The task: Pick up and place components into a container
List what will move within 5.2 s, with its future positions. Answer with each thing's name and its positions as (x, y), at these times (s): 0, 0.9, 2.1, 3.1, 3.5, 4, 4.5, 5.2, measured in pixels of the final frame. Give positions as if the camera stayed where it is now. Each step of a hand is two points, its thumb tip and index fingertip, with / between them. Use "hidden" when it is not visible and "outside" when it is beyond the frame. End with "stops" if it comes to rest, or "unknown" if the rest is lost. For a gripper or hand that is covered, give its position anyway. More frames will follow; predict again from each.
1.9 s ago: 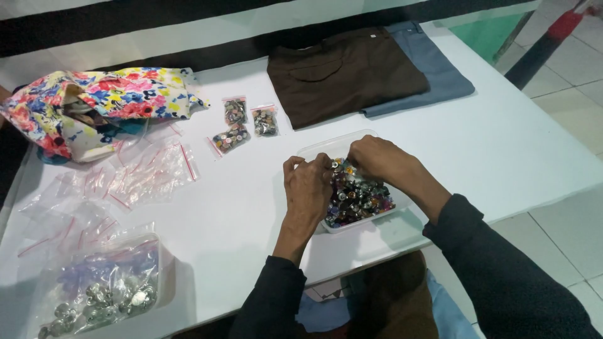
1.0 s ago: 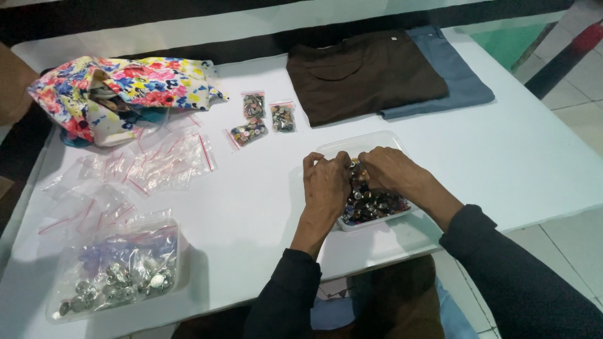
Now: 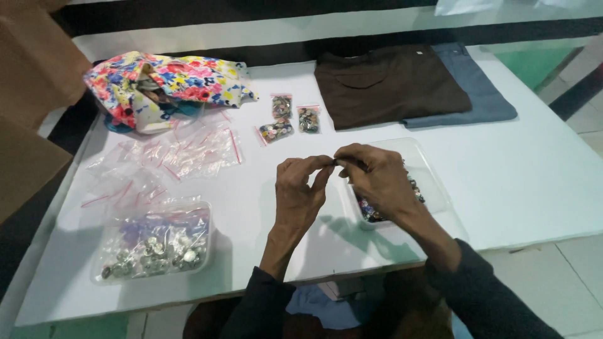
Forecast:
small dark metal button: (333, 163) (277, 208) (293, 201) stops
small dark metal button: (337, 162) (282, 207) (300, 200) stops
left hand: (329, 167)/(331, 162) (274, 210)/(277, 203) (359, 169)/(368, 160) (354, 168)/(370, 150) (353, 160)/(370, 150) (360, 162)/(375, 153) (361, 168)/(376, 157) (372, 168)/(377, 155)
right hand: (342, 163)/(333, 155) (287, 208)/(287, 200) (398, 179)/(381, 172) (388, 177)/(377, 174) (417, 170)/(408, 169) (386, 166)/(383, 168) (394, 169)/(396, 172) (391, 166)/(384, 168)

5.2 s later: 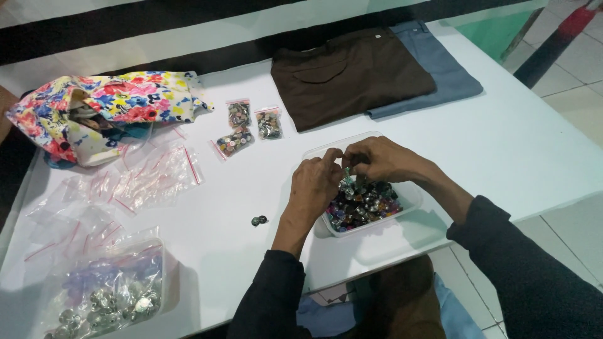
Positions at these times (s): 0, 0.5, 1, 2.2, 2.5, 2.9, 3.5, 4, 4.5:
small dark metal button: hidden hidden hidden (348, 162) (346, 162) (308, 182) (268, 225) (267, 226) (271, 220)
left hand: (336, 173)/(339, 158) (337, 173)/(343, 150) (338, 169)/(345, 164) (336, 169)/(342, 163) (338, 166)/(344, 161) (296, 189)/(298, 186) (252, 236)/(253, 231) (252, 237)/(250, 224) (261, 234)/(255, 220)
right hand: (352, 170)/(346, 172) (360, 162)/(353, 161) (378, 164)/(374, 165) (351, 167)/(344, 155) (351, 168)/(344, 160) (318, 189)/(309, 177) (273, 228)/(269, 221) (269, 229)/(269, 220) (308, 233)/(297, 218)

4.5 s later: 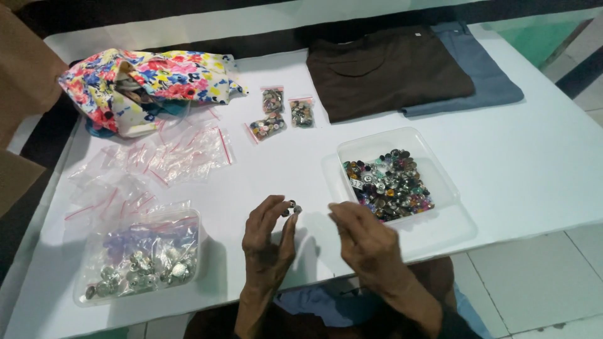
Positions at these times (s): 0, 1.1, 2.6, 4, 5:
left hand: (292, 218)/(288, 203) (364, 162)/(377, 155) (375, 163)/(381, 154) stops
right hand: (339, 222)/(331, 206) (394, 157)/(390, 157) (390, 157)/(377, 150) (388, 145)/(384, 142) (399, 152)/(388, 154)

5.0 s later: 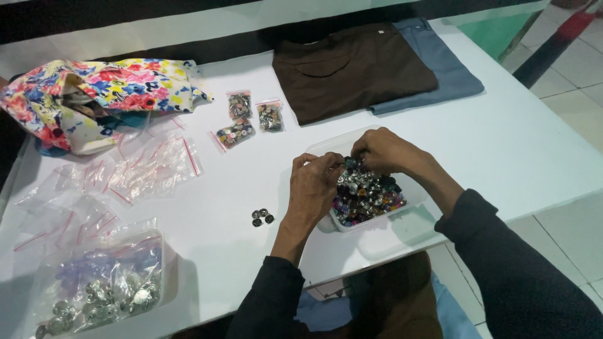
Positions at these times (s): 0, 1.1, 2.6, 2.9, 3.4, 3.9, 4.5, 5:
right hand: (365, 157)/(355, 158) (361, 169)/(355, 157) (356, 163)/(347, 162) (354, 158)/(350, 155) (350, 162)/(342, 155) (344, 160)/(336, 159) (366, 146)/(359, 142) (367, 148)/(354, 148)

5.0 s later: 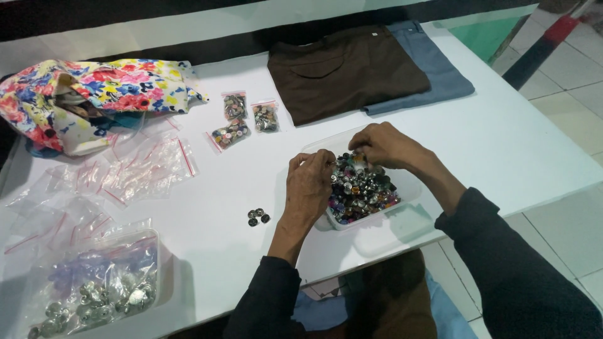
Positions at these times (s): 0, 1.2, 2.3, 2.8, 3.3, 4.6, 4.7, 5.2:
left hand: (331, 167)/(333, 164) (332, 168)/(333, 165) (331, 168)/(333, 164) (333, 167)/(334, 165) (339, 181)/(346, 178) (342, 194)/(349, 194) (342, 194)/(348, 194) (344, 190)/(351, 189)
right hand: (362, 147)/(349, 148) (358, 150)/(351, 151) (341, 164)/(335, 163) (358, 146)/(350, 144) (380, 173)/(374, 170) (387, 173)/(382, 176) (381, 173)/(376, 177) (376, 172)/(373, 169)

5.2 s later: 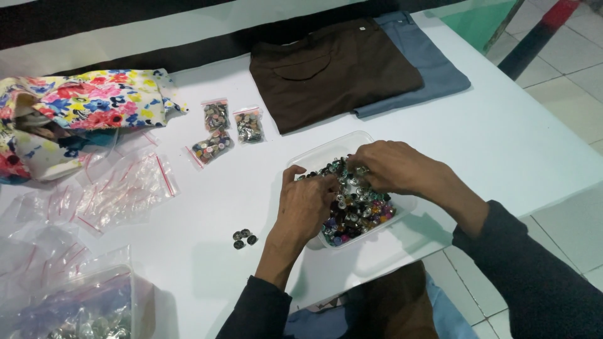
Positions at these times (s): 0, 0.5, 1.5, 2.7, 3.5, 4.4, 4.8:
left hand: (330, 195)/(338, 193) (327, 186)/(332, 183) (325, 180)/(329, 177) stops
right hand: (361, 176)/(358, 172) (370, 181)/(360, 185) (371, 186)/(366, 188) (363, 196)/(348, 202) (375, 189)/(370, 182) (336, 209)/(341, 200) (350, 187)/(347, 188)

